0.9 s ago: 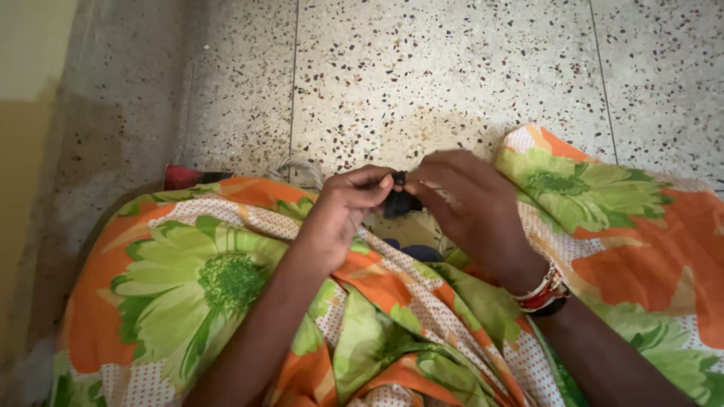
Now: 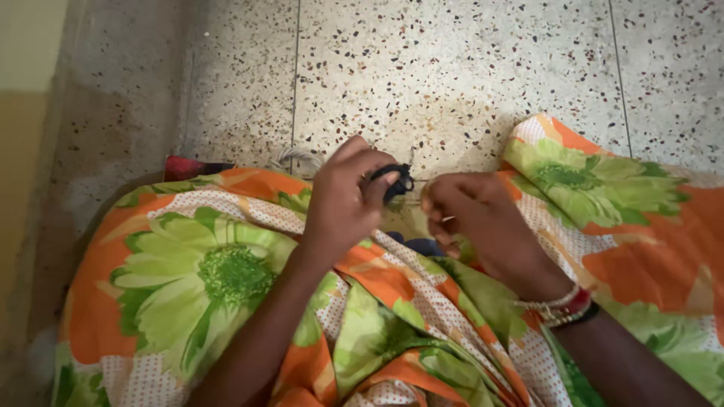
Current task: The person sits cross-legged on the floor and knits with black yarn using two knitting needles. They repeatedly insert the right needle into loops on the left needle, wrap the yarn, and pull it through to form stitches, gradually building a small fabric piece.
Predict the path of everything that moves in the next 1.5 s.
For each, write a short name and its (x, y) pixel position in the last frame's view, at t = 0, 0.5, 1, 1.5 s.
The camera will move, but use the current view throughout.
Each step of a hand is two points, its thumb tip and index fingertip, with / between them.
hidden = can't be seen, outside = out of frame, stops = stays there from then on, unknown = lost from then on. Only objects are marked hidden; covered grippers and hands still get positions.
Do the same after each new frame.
small black knitted piece: (393, 176) (405, 181) (384, 163) (383, 164)
black yarn strand: (420, 182) (425, 198) (443, 170) (499, 146)
left hand: (393, 176)/(394, 170) (403, 179)/(403, 170) (384, 167)/(382, 161) (384, 168)/(377, 165)
right hand: (432, 194)/(432, 211) (432, 184)/(441, 213) (506, 168)/(524, 203) (600, 131)/(590, 149)

